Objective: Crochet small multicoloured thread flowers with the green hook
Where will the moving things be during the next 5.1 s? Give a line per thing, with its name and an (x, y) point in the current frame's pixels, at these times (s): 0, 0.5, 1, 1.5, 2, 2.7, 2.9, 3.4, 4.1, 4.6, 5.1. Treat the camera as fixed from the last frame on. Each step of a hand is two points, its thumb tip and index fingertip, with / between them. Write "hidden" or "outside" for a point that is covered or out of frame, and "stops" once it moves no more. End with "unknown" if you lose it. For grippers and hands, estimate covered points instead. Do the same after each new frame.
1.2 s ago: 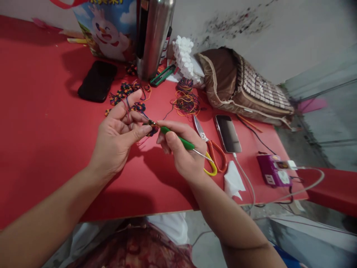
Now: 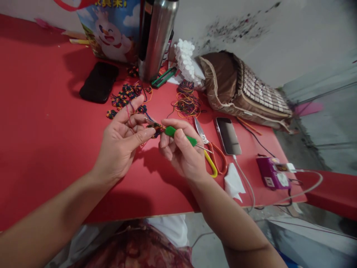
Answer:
green-handled crochet hook: (181, 136) (178, 141) (180, 137) (180, 135) (174, 148) (172, 133) (175, 135) (179, 136) (195, 136) (200, 137) (200, 140)
small multicoloured crochet flower: (157, 131) (153, 136) (157, 130) (158, 130) (157, 135) (158, 136) (161, 140) (162, 143) (164, 156) (162, 154) (160, 148)
left hand: (158, 129)/(145, 100) (157, 127)/(141, 93) (158, 129)/(141, 99) (156, 128)/(140, 100) (163, 133)/(141, 94) (162, 135)/(146, 98) (164, 135)/(154, 102) (164, 138)/(156, 104) (169, 152)/(163, 113) (168, 148)/(161, 116) (164, 142)/(154, 113)
right hand: (175, 130)/(164, 122) (171, 140)/(167, 134) (173, 132)/(166, 121) (176, 126)/(165, 123) (163, 139)/(157, 130) (170, 115)/(164, 128) (169, 115)/(169, 131) (174, 112)/(171, 132) (186, 104)/(173, 121) (192, 108)/(179, 117) (191, 114)/(176, 121)

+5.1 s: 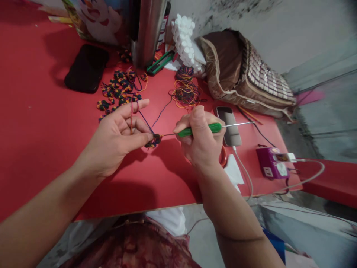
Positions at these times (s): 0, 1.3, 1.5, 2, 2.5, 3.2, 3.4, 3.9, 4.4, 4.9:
green-handled crochet hook: (199, 130) (176, 148) (161, 158) (162, 160) (170, 152) (175, 150) (183, 146) (193, 132) (192, 130) (192, 134)
small multicoloured crochet flower: (155, 141) (147, 127) (147, 124) (147, 124) (143, 122) (144, 127) (145, 129) (147, 134) (146, 136) (145, 131)
left hand: (159, 134)/(148, 102) (148, 123)/(138, 102) (145, 120)/(134, 95) (145, 122)/(138, 71) (143, 120)/(140, 71) (147, 127)/(169, 102) (144, 130)/(171, 106) (152, 132)/(149, 58) (145, 129)/(143, 59) (144, 132)/(151, 58)
right hand: (189, 102)/(172, 110) (151, 148)/(149, 134) (139, 144)/(143, 132) (143, 135)/(143, 130) (145, 142)/(145, 132) (146, 141)/(147, 137) (150, 136)/(149, 137) (174, 124)/(164, 128) (178, 120)/(164, 128) (173, 123)/(165, 128)

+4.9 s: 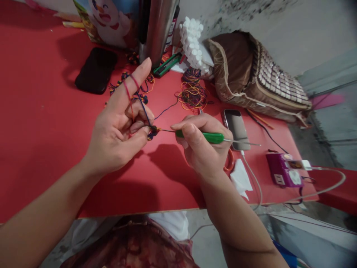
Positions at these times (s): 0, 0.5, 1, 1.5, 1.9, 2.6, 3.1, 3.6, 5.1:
green-handled crochet hook: (200, 136) (194, 128) (188, 127) (182, 128) (179, 127) (178, 133) (174, 135) (170, 141) (180, 134)
small multicoloured crochet flower: (152, 132) (153, 131) (158, 126) (156, 125) (155, 121) (153, 123) (152, 124) (151, 127) (148, 125)
left hand: (150, 133)/(161, 61) (155, 124)/(151, 67) (160, 124)/(152, 81) (159, 123)/(145, 79) (159, 120)/(147, 86) (157, 121)/(150, 92) (159, 121)/(152, 85) (159, 123)/(148, 88) (158, 125)/(141, 81)
right hand: (181, 125)/(171, 130) (190, 109)/(175, 125) (189, 102)/(171, 120) (178, 110)/(165, 121) (173, 113)/(161, 113) (162, 125)/(153, 113) (164, 126)/(149, 115) (156, 140)/(145, 119) (172, 135)/(162, 121)

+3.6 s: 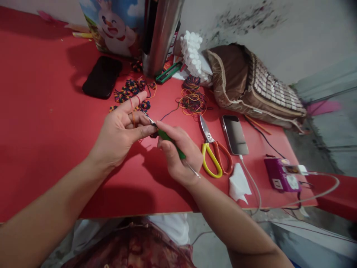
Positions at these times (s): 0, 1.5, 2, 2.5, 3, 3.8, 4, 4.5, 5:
green-handled crochet hook: (172, 144) (182, 138) (189, 138) (197, 139) (199, 139) (200, 142) (199, 139) (194, 136) (182, 132)
small multicoloured crochet flower: (155, 131) (152, 129) (152, 130) (152, 132) (151, 132) (149, 143) (150, 146) (154, 144) (155, 129)
left hand: (162, 128)/(152, 95) (161, 130)/(146, 89) (163, 129)/(148, 88) (161, 130)/(154, 89) (161, 131)/(152, 89) (160, 143)/(169, 101) (160, 147)/(171, 105) (163, 143)/(172, 103) (158, 128)/(153, 89)
right hand: (160, 144)/(149, 124) (174, 139)/(165, 126) (178, 135)/(173, 127) (181, 134)/(174, 129) (179, 133)/(174, 130) (179, 136)/(177, 139) (183, 136)/(179, 140) (187, 128)/(180, 136) (182, 120)/(171, 123)

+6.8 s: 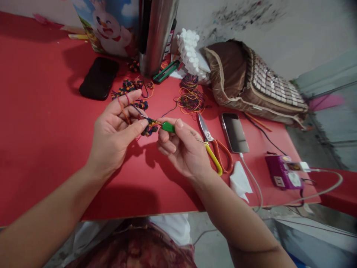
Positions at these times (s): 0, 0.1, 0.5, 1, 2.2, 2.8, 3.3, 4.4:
left hand: (150, 119)/(142, 93) (150, 119)/(142, 93) (150, 115)/(141, 93) (151, 119)/(143, 96) (152, 123)/(145, 95) (160, 130)/(149, 99) (162, 130)/(149, 99) (152, 121)/(145, 97)
right hand: (175, 116)/(159, 120) (175, 118)/(160, 121) (173, 120)/(159, 123) (173, 118)/(159, 121) (170, 124)/(163, 126) (169, 125)/(161, 126) (168, 124)/(160, 124) (171, 123)/(161, 126)

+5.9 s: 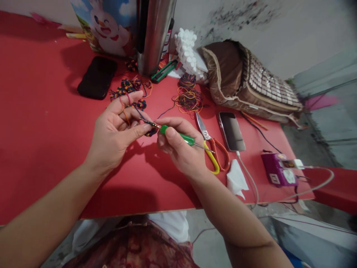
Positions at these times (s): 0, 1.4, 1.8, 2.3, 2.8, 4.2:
left hand: (155, 124)/(144, 96) (154, 122)/(140, 95) (159, 122)/(139, 96) (157, 120)/(145, 120) (155, 122)/(141, 96) (158, 126)/(147, 94)
right hand: (166, 125)/(158, 123) (170, 121)/(161, 123) (173, 119)/(163, 121) stops

